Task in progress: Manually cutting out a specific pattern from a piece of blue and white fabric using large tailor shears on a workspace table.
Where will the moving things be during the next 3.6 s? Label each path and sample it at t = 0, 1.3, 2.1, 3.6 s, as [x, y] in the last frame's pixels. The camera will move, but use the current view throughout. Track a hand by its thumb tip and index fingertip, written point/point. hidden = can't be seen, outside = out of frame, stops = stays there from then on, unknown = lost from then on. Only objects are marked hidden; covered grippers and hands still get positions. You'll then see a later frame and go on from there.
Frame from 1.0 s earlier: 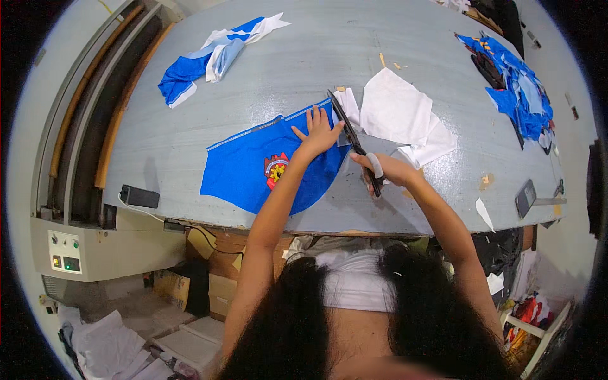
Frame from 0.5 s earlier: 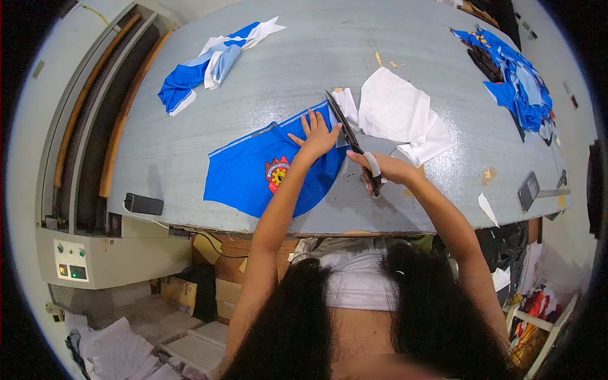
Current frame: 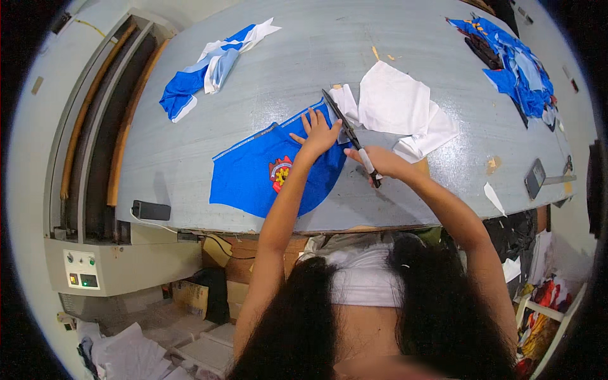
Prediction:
large black tailor shears: [354, 142] [477, 178] [492, 175] [492, 175]
blue fabric piece with red and yellow emblem: [275, 169] [287, 160] [504, 211] [535, 72]
left hand: [342, 121]/[315, 111] [319, 150]/[294, 118] [469, 203]/[483, 202] [435, 193]/[451, 167]
right hand: [345, 151]/[365, 168] [458, 189]/[449, 189] [433, 207]/[440, 178] [537, 100]/[533, 93]

